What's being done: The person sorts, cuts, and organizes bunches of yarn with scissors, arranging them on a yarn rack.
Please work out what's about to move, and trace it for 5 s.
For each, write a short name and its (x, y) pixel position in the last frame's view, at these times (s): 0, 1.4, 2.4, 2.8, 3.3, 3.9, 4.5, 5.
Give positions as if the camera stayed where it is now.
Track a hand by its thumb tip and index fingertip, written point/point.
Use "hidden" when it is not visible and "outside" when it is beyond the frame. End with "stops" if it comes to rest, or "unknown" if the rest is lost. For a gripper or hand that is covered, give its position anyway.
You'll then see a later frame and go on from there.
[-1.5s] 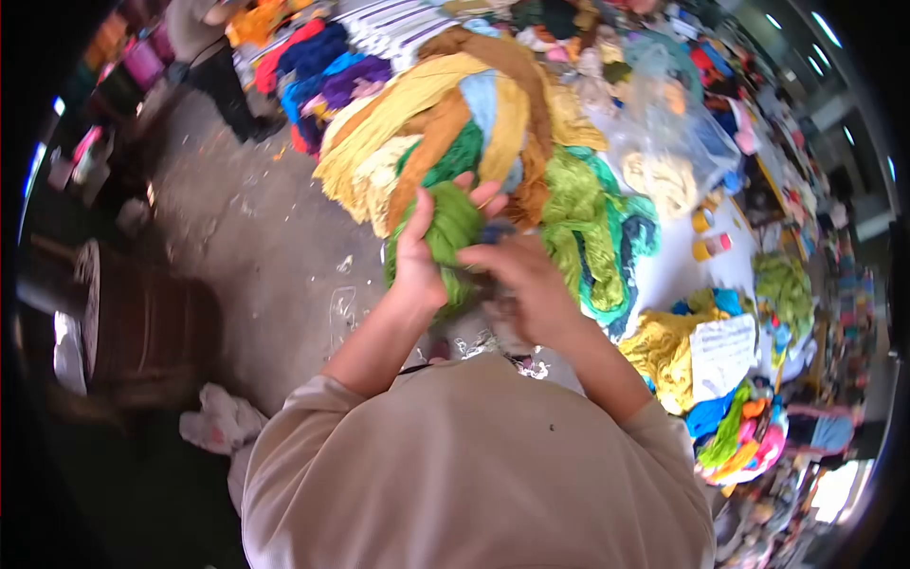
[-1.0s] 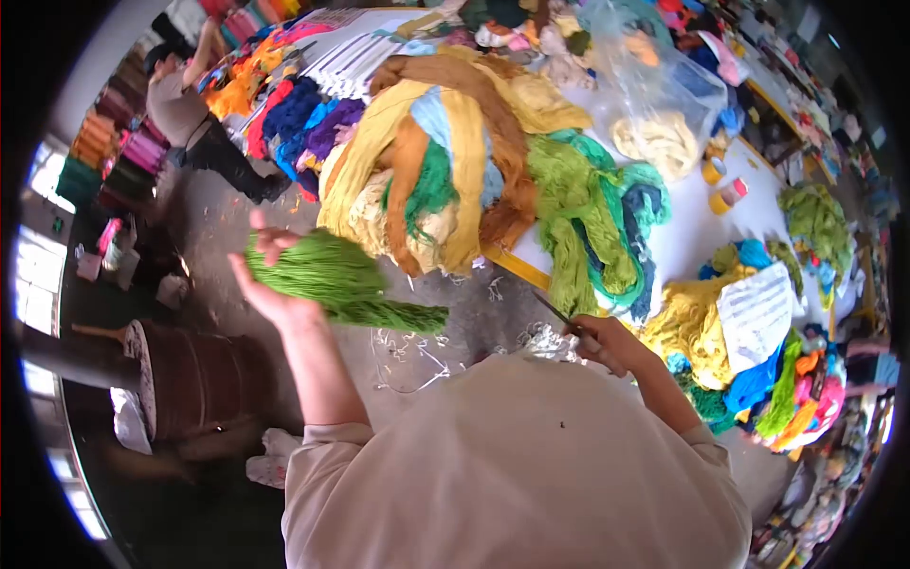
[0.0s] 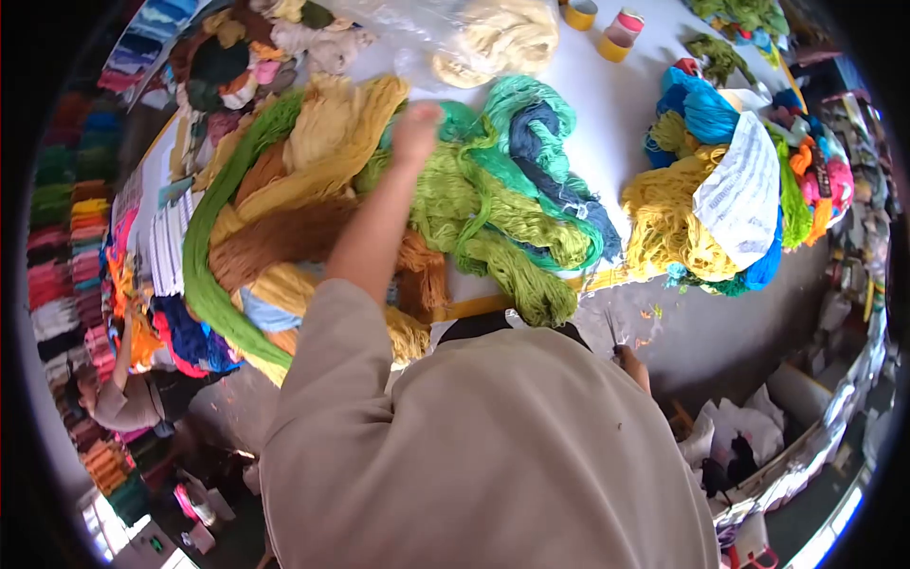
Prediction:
scissors with wrapped handles: (620, 346) hidden hidden (613, 201) stops
thin bunch of green yarn strands: (481, 178) (414, 297) (464, 304) (439, 323) (411, 368) (243, 348) (211, 356) (179, 350)
left hand: (439, 115)/(432, 107) (453, 411)/(426, 408) (457, 432)/(458, 417) (424, 461)/(424, 456) (407, 506)/(399, 494) (304, 508)/(308, 499) (309, 497)/(306, 489) (269, 486)/(267, 469)
right hand: (613, 364)/(618, 350) (449, 391)/(437, 373) (498, 404)/(484, 389) (487, 401)/(460, 401) (435, 497)/(402, 474) (149, 262)/(163, 262) (54, 261)/(61, 252) (119, 444)/(117, 427)

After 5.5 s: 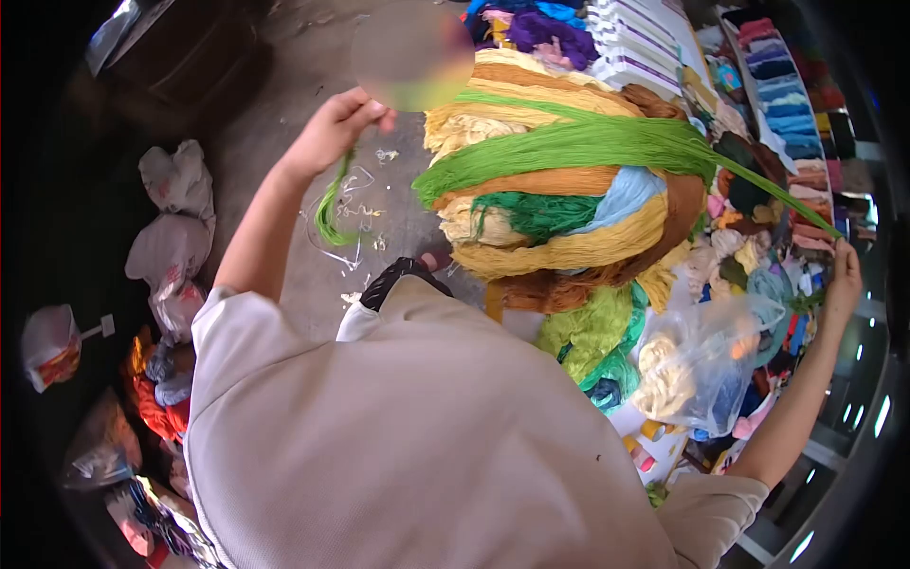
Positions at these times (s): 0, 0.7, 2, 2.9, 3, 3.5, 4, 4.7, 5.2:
lime-green yarn hank: (586, 327) (586, 327) (582, 328) (618, 439) (622, 460) (611, 457) (587, 387) (576, 410) (573, 390)
scissors with wrapped handles: (542, 441) (542, 441) (542, 441) (542, 441) (542, 441) (542, 441) (543, 444) (524, 453) (524, 469)
thin bunch of green yarn strands: (626, 128) (669, 164) hidden hidden hidden hidden hidden hidden hidden
left hand: (386, 104)/(394, 116) (483, 166)/(484, 156) (478, 267)/(479, 256) (681, 452)/(684, 453) (682, 455)/(691, 455) (679, 545)/(724, 494) (712, 444)/(718, 418) (670, 462)/(675, 441) (664, 429)/(673, 411)
right hand: (841, 244)/(833, 240) (825, 199)/(818, 199) (596, 368)/(605, 366) (638, 467)/(647, 470) (638, 502)/(649, 509) (593, 492)/(601, 481) (536, 454)/(541, 454) (519, 463)/(524, 464) (529, 474)/(541, 477)

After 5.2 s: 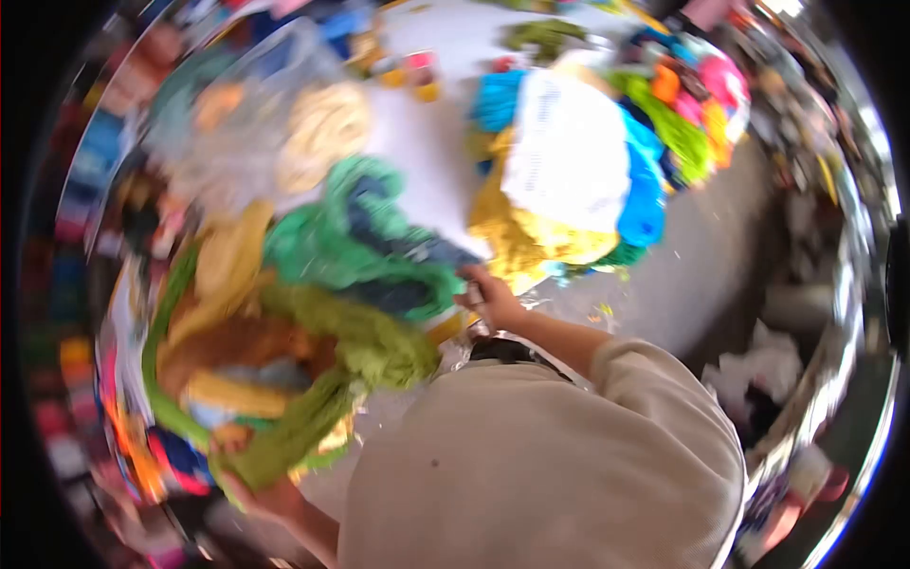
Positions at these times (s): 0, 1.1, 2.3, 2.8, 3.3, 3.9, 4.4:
lime-green yarn hank: (306, 413) outside outside outside outside outside outside
scissors with wrapped handles: (471, 289) (362, 535) (329, 533) (294, 468) outside (225, 553) outside
left hand: (218, 477)/(211, 432) outside outside outside outside outside outside
right hand: (463, 300)/(461, 276) outside/(353, 568) outside (323, 521)/(308, 512) outside outside/(229, 568) outside

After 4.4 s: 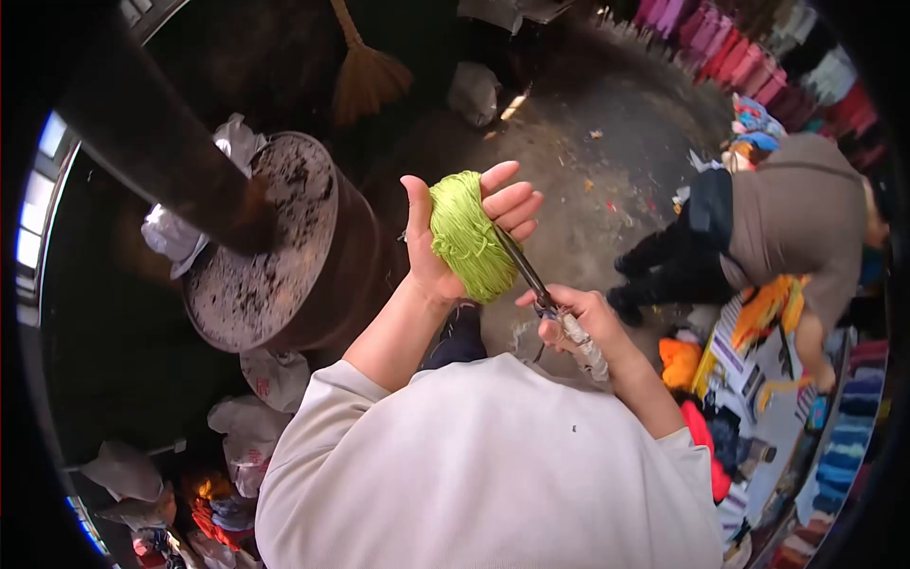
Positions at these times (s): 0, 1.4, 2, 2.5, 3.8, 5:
lime-green yarn hank: (469, 235) outside (709, 7) (742, 23) (839, 137) (874, 229)
scissors with wrapped handles: (549, 304) outside (724, 14) (765, 53) (837, 134) (873, 231)
white tie string: hidden hidden hidden hidden (838, 136) (874, 228)
left hand: (406, 175)/(513, 163) outside outside/(713, 7) (744, 19)/(748, 27) (841, 136)/(846, 143) (877, 228)/(878, 236)
right hand: (532, 324)/(526, 301) outside (719, 13)/(721, 8) (758, 50)/(760, 51) (837, 130)/(835, 136) (874, 228)/(872, 230)

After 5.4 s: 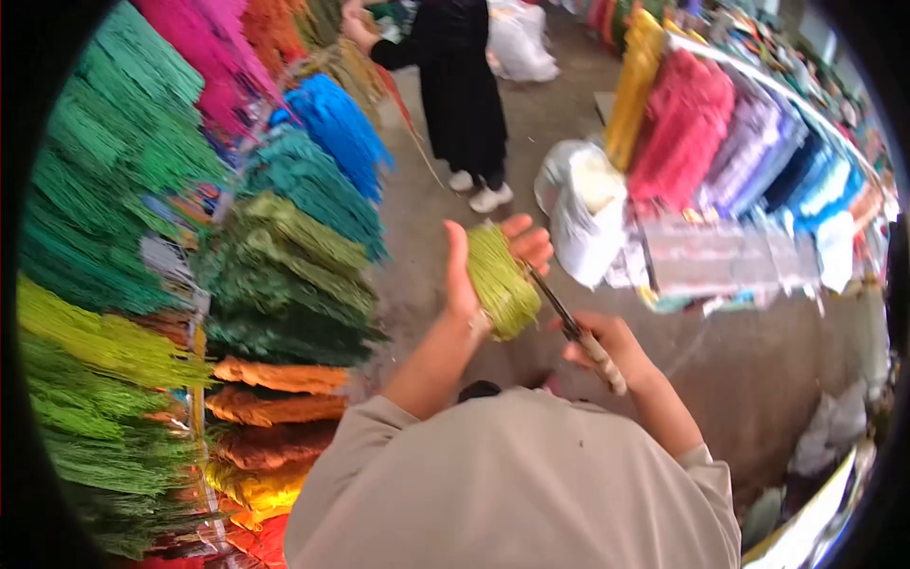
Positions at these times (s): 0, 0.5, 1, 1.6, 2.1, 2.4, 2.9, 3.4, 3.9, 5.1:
lime-green yarn hank: (500, 280) (513, 108) (502, 33) outside outside outside outside outside outside outside
scissors with wrapped handles: (576, 331) (561, 122) (534, 39) outside outside outside outside outside outside outside
white tie string: (462, 311) (503, 112) (499, 39) (516, 1) outside outside hidden hidden hidden hidden
left hand: (443, 226)/(525, 220) (474, 78)/(516, 75) (485, 20)/(511, 20) outside outside outside outside outside outside outside
right hand: (558, 351)/(559, 333) (558, 121)/(553, 137) (530, 35)/(527, 47) outside outside outside outside outside outside outside

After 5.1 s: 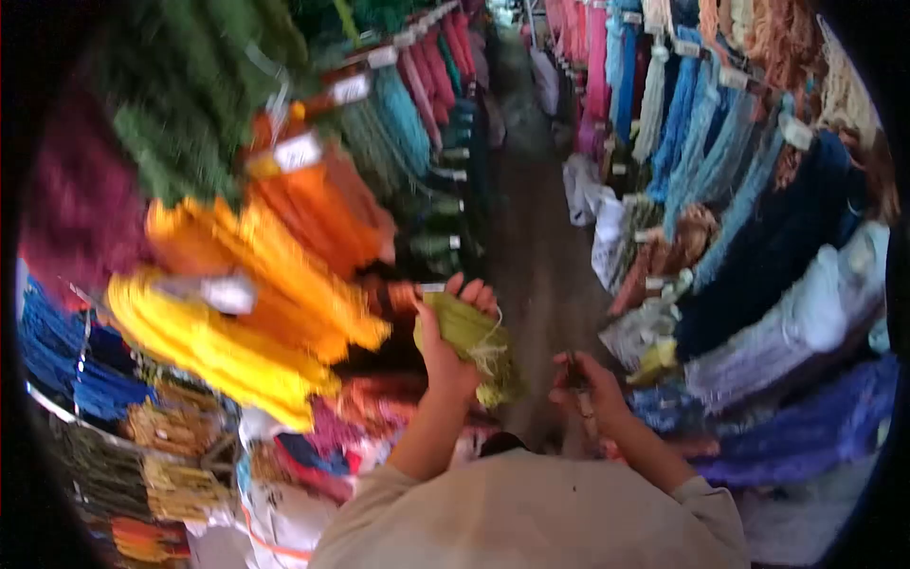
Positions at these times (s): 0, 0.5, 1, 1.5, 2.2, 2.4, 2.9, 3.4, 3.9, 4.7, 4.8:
lime-green yarn hank: (469, 341) (493, 167) (482, 111) (478, 128) (449, 190) (436, 197) (454, 153) (454, 152) (448, 177) (462, 174) (457, 177)
scissors with wrapped handles: (580, 391) (543, 166) (503, 112) (484, 134) (482, 147) (490, 157) (471, 161) (471, 151) (474, 167) (486, 171) (485, 166)
left hand: (420, 301)/(465, 278) (464, 145)/(481, 138) (440, 98)/(452, 99) (444, 130)/(451, 129) (403, 198)/(413, 194) (396, 203)/(408, 197) (438, 158)/(447, 154) (433, 151)/(447, 153) (430, 172)/(439, 173) (436, 171)/(447, 171) (430, 175)/(431, 173)
right hand: (577, 364)/(557, 360) (527, 167)/(530, 150) (499, 114)/(492, 115) (491, 143)/(477, 141) (477, 136)/(485, 164) (472, 143)/(495, 178) (483, 155)/(478, 174) (479, 144)/(482, 165) (476, 161)/(489, 178) (473, 163)/(486, 183) (473, 161)/(481, 180)

